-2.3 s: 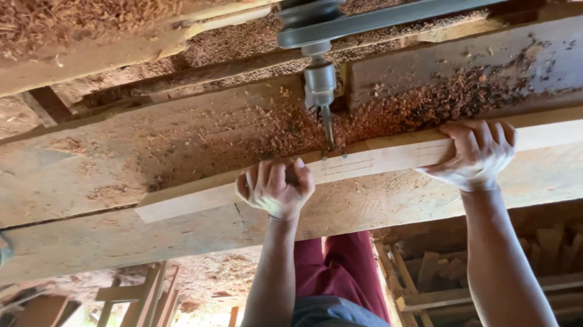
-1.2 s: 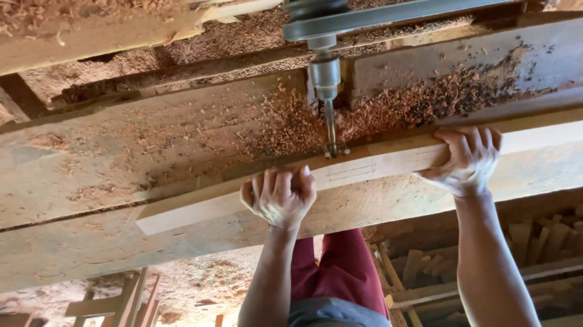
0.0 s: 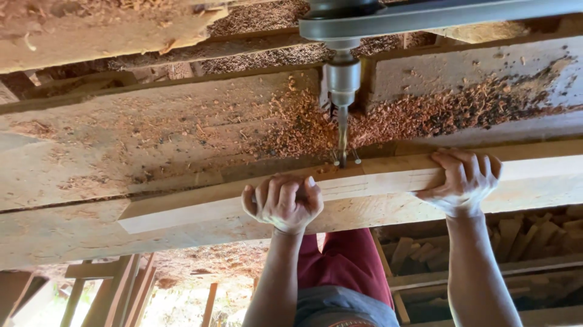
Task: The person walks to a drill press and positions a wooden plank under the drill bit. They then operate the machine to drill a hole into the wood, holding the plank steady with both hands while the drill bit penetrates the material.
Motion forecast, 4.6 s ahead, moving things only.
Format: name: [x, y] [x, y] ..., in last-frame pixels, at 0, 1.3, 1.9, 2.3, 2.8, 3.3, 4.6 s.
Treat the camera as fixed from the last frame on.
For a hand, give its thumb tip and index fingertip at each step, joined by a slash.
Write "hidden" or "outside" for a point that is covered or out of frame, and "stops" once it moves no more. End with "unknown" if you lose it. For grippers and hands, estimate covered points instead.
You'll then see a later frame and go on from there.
long pale wooden plank: [370, 181] [372, 177] [373, 174] [375, 170] [376, 168] [387, 168] [379, 186]
left hand: [306, 178]/[299, 190] [313, 178]/[306, 180] [315, 172]/[305, 176] [316, 168]/[306, 171] [317, 164]/[307, 170] [317, 166]/[306, 173] [315, 189]/[307, 198]
right hand: [413, 191]/[436, 157] [413, 194]/[442, 157] [414, 191]/[443, 154] [418, 191]/[445, 150] [418, 186]/[446, 146] [413, 165]/[448, 142] [397, 182]/[426, 156]

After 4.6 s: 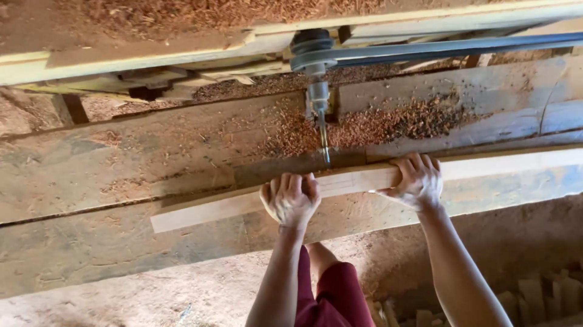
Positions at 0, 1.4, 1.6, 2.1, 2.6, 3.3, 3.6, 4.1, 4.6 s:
long pale wooden plank: [359, 180] [358, 156] [357, 159] [355, 160] [355, 161] [349, 172] stops
left hand: [307, 172]/[302, 182] [305, 146]/[302, 158] [305, 151]/[301, 163] [301, 155]/[298, 165] [303, 159]/[299, 168] [309, 166]/[304, 175] [308, 165]/[303, 175] [310, 164]/[305, 170] [309, 164]/[305, 170]
right hand: [377, 188]/[394, 163] [376, 161]/[396, 142] [377, 163]/[396, 145] [374, 164]/[392, 144] [374, 168]/[392, 146] [367, 185]/[386, 159] [366, 182]/[386, 159] stops

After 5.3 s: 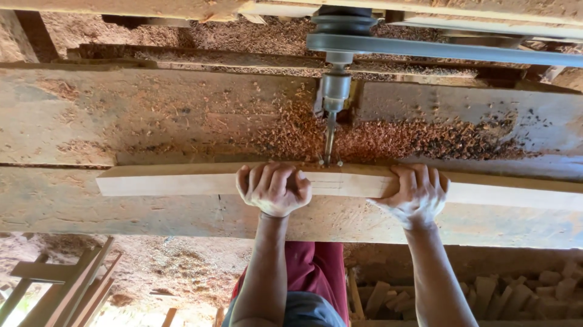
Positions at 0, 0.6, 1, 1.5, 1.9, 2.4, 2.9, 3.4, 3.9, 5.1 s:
long pale wooden plank: [346, 183] [348, 177] [348, 174] [349, 172] [349, 182] [349, 189] [346, 180] [347, 176] [350, 172] [339, 195]
left hand: [302, 170]/[295, 171] [302, 163]/[295, 164] [302, 160]/[296, 161] [297, 159]/[292, 165] [293, 172]/[289, 179] [300, 180]/[293, 188] [298, 167]/[292, 176] [294, 163]/[289, 172] [301, 157]/[296, 166] [291, 181]/[285, 188]
right hand: [366, 191]/[395, 174] [366, 189]/[398, 168] [365, 183]/[398, 165] [368, 176]/[399, 162] [367, 184]/[396, 167] [369, 193]/[396, 178] [367, 185]/[397, 170] [371, 174]/[396, 165] [370, 178]/[401, 163] [362, 198]/[384, 187]

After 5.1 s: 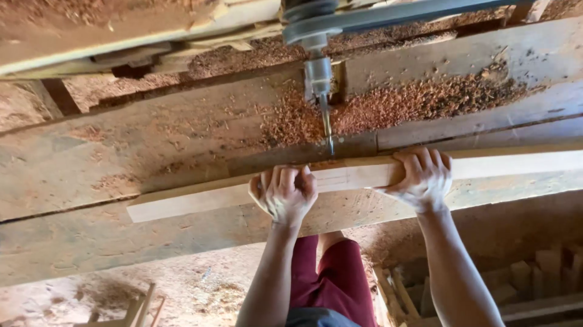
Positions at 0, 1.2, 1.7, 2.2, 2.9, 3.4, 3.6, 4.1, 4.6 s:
long pale wooden plank: [353, 175] [345, 168] [347, 166] [351, 166] [349, 163] [348, 152] [349, 153] [349, 156] [358, 194]
left hand: [303, 168]/[299, 177] [302, 162]/[298, 173] [303, 160]/[300, 172] [306, 160]/[303, 170] [304, 155]/[301, 165] [303, 143]/[299, 153] [302, 144]/[299, 154] [302, 154]/[296, 161] [325, 200]/[308, 198]
right hand: [378, 176]/[397, 160] [369, 168]/[391, 152] [379, 160]/[389, 150] [374, 165]/[394, 151] [367, 173]/[393, 146] [369, 157]/[395, 136] [370, 158]/[395, 135] [370, 159]/[395, 134] [384, 188]/[394, 173]

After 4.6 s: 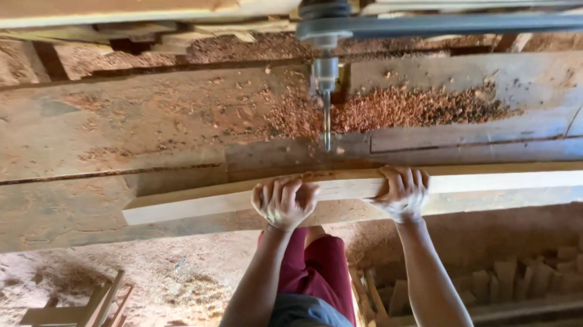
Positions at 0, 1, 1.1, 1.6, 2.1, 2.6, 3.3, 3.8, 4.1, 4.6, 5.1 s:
long pale wooden plank: [346, 185] [345, 206] [345, 205] [340, 183] [341, 165] [341, 161] [344, 159] [343, 158] [342, 157] [342, 155] [339, 140]
left hand: [316, 187]/[299, 185] [316, 220]/[305, 216] [316, 219]/[304, 215] [310, 194]/[296, 176] [296, 172]/[288, 160] [290, 166]/[286, 157] [296, 168]/[286, 158] [301, 166]/[286, 158] [301, 166]/[285, 157] [303, 165]/[285, 154] [299, 153]/[281, 142]
right hand: [371, 182]/[381, 170] [361, 207]/[386, 197] [361, 209]/[386, 197] [356, 195]/[377, 167] [358, 174]/[379, 149] [360, 166]/[382, 145] [360, 163]/[382, 142] [362, 159]/[384, 142] [364, 156]/[384, 141] [363, 153]/[383, 138] [357, 146]/[383, 129]

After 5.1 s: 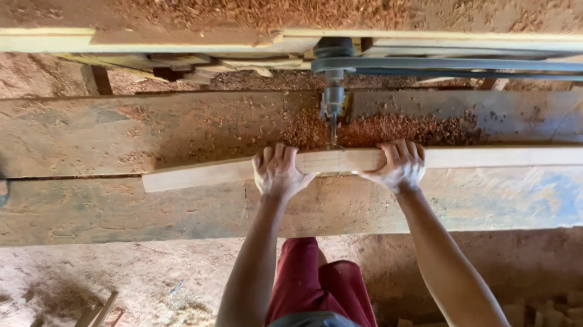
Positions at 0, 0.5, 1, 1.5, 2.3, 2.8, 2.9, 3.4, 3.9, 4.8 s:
long pale wooden plank: [344, 161] [343, 172] [349, 172] [349, 174] [345, 164] [344, 171] [343, 166] [342, 172] [348, 173] [346, 168]
left hand: [308, 171]/[294, 159] [305, 181]/[296, 167] [309, 181]/[301, 169] [307, 176]/[302, 167] [302, 163]/[296, 155] [303, 177]/[296, 166] [305, 175]/[295, 162] [302, 181]/[295, 168] [310, 178]/[303, 167] [302, 179]/[301, 161]
right hand: [360, 168]/[382, 153] [363, 176]/[380, 159] [365, 175]/[385, 158] [365, 180]/[382, 165] [360, 166]/[379, 152] [357, 175]/[379, 159] [357, 171]/[378, 155] [359, 175]/[379, 160] [363, 182]/[383, 166] [361, 175]/[382, 158]

